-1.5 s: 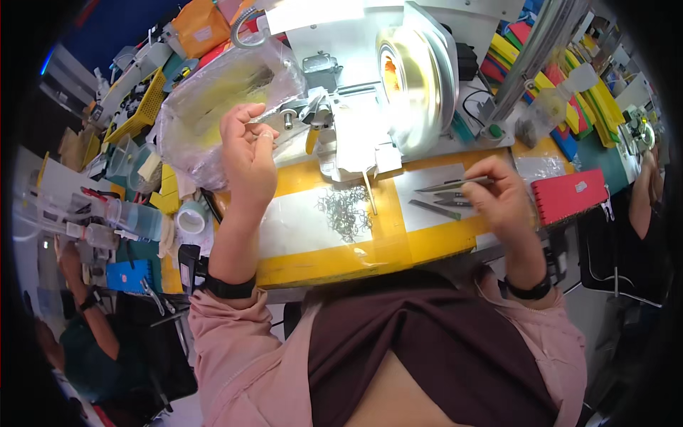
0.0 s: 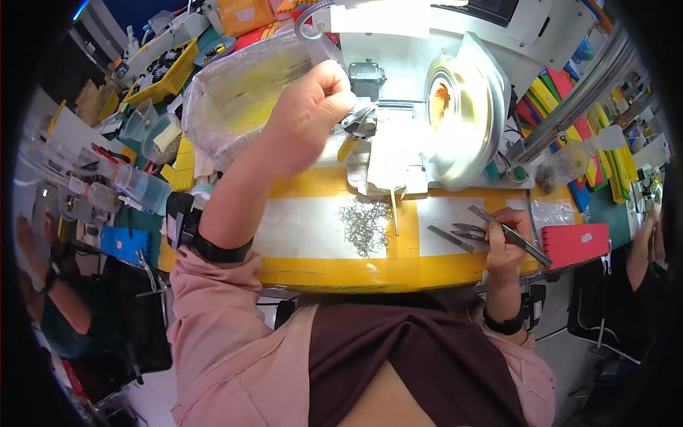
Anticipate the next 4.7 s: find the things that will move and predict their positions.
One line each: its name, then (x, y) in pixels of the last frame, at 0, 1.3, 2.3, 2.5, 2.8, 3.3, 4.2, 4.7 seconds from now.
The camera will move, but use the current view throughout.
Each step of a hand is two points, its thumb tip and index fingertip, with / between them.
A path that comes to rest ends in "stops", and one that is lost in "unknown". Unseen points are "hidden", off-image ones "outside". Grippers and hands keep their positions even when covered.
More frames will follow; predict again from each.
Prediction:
metal tweezers: (510, 235) (431, 215) (470, 222) (470, 207) stops
left hand: (345, 99)/(341, 104) (347, 79)/(354, 84) (255, 66)/(246, 59) (246, 57)/(230, 58) (240, 67)/(227, 59) (283, 74)/(261, 65) (372, 104)/(361, 102) (389, 198)/(433, 158)
right hand: (494, 223)/(499, 220) (395, 181)/(405, 164) (456, 220)/(442, 210) (445, 241)/(424, 234) (440, 200)/(430, 219) (384, 134)/(380, 131) (375, 116)/(387, 114) (421, 190)/(416, 203)

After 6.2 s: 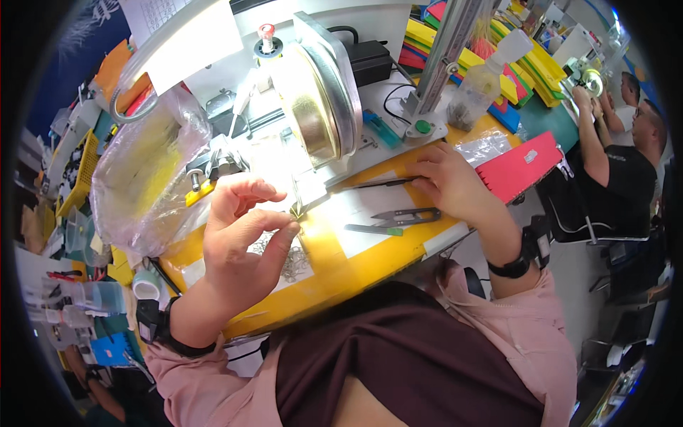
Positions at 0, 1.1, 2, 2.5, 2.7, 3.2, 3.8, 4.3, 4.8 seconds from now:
metal tweezers: (381, 183) (381, 183) (381, 183) (381, 183) (381, 183) (381, 183) (381, 183) (381, 183) (394, 189)
black thread snips: (409, 217) (359, 229) (394, 206) stops
white glue bottle with teal nozzle: hidden hidden (542, 35) (336, 107) (325, 114) (324, 114) (553, 85) hidden hidden
left hand: (290, 226)/(290, 222) (301, 226)/(300, 224) (289, 217)/(291, 217) (291, 218)/(291, 217) (290, 218)/(290, 217) (291, 217)/(289, 218) (281, 219)/(280, 220) (280, 217)/(278, 220) (286, 214)/(286, 215)
right hand: (419, 187)/(416, 175) (352, 234)/(351, 229) (521, 30)/(534, 37) (322, 139)/(304, 110) (303, 146)/(290, 134) (299, 153)/(290, 136) (551, 74)/(545, 74) (491, 88)/(492, 91) (437, 184)/(437, 176)

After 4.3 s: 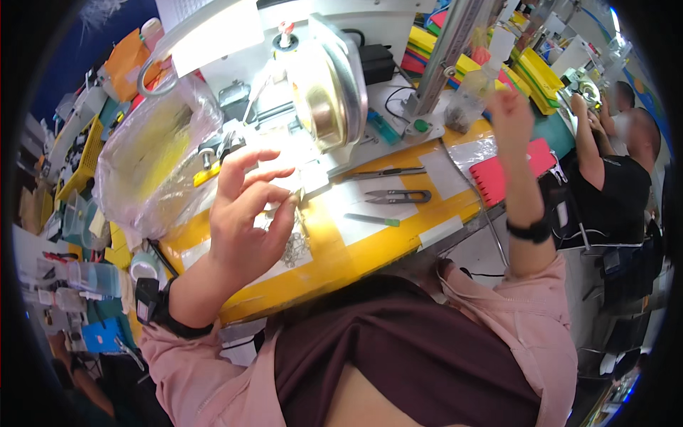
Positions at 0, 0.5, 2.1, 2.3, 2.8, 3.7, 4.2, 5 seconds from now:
metal tweezers: (386, 172) (394, 182) (415, 164) stops
small flat file with green end: (372, 220) (372, 220) (373, 222) (373, 219) (336, 194) (365, 242) stops
left hand: (287, 196)/(285, 198) (293, 193)/(293, 193) (298, 189)/(295, 190) (296, 191)/(295, 189) (296, 193)/(293, 187) (294, 190)/(293, 184) (284, 188)/(281, 175) (354, 243)/(354, 179)
right hand: (486, 91)/(487, 94) (434, 179)/(434, 171) (399, 224)/(404, 218) (410, 226)/(407, 219) (365, 216)/(367, 211) (395, 240)/(391, 238) (387, 99)/(386, 88) (448, 305)/(454, 293)

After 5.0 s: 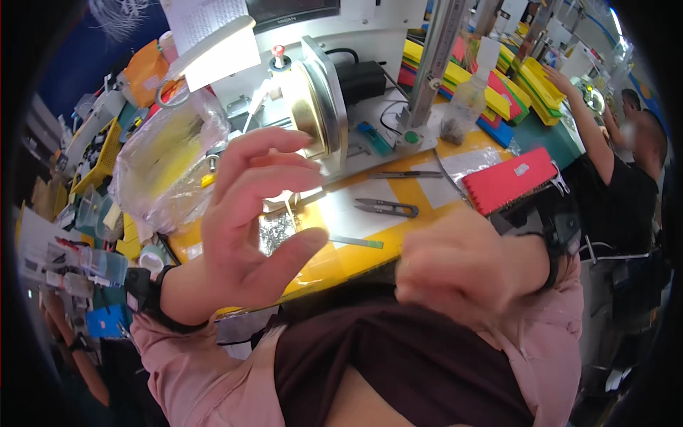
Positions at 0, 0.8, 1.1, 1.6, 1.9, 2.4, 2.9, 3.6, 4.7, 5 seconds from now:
small fishing hook tied to line: hidden (366, 168) (378, 168) (399, 169) (410, 170) hidden hidden hidden hidden hidden
left hand: (318, 235)/(314, 179) (351, 177)/(347, 169) (281, 151)/(277, 146) (336, 180)/(331, 172) (388, 180)/(383, 166) (419, 225)/(438, 136) (300, 199)/(313, 158) (206, 218)/(195, 172) (307, 158)/(303, 125) (308, 151)/(313, 128)
right hand: (406, 299)/(411, 287) (443, 121)/(448, 88) (444, 100)/(447, 108) (551, 174)/(553, 166) (456, 182)/(451, 164) (334, 50)/(320, 55) unknown

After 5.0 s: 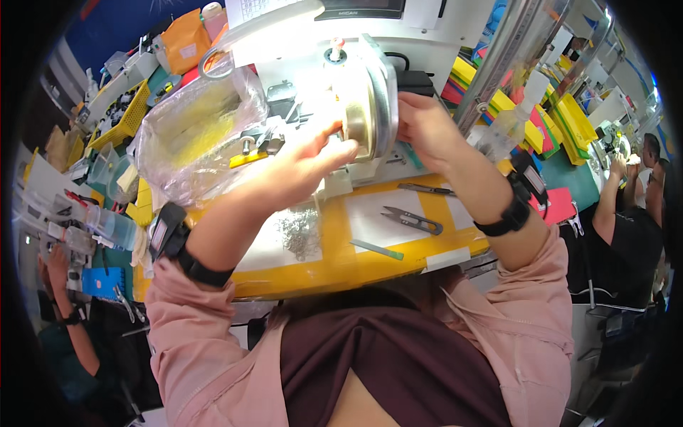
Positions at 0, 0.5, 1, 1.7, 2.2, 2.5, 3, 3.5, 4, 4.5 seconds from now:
small metal fishing hook: hidden hidden hidden hidden (344, 238) (340, 238) (329, 228) (315, 215) (330, 212) hidden
left hand: (350, 151)/(357, 129) (170, 226)/(165, 207) (248, 231)/(244, 219) (285, 227)/(287, 211) (321, 239)/(318, 230) (329, 240)/(322, 236) (328, 231)/(326, 230) (310, 222)/(304, 215) (294, 158)/(299, 159) (275, 172)/(276, 180)
right hand: (384, 98)/(379, 109) (376, 255)/(375, 249) (338, 251)/(344, 247) (338, 244)/(342, 237) (354, 240)/(355, 235) (349, 240)/(351, 234) (354, 238)/(354, 226) (321, 214)/(325, 220) (335, 214)/(340, 218) (298, 168)/(303, 177)

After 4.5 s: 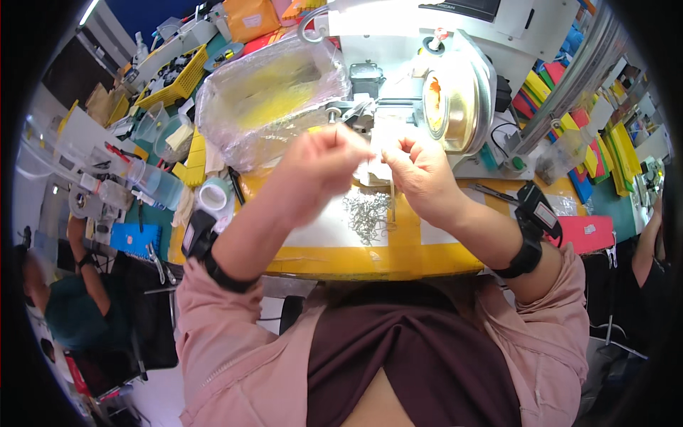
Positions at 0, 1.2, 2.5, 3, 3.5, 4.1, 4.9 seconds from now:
left hand: (364, 149)/(363, 157) (340, 164)/(315, 114) (345, 191)/(321, 137) (403, 157)/(405, 145) (318, 115)/(316, 123) (357, 98)/(370, 96) (349, 112)/(350, 106)
right hand: (382, 150)/(385, 159) (393, 110)/(376, 109) (365, 203)/(377, 132) (408, 296)/(397, 282) (409, 268)/(399, 253) (370, 212)/(369, 193) (379, 107)/(378, 112)

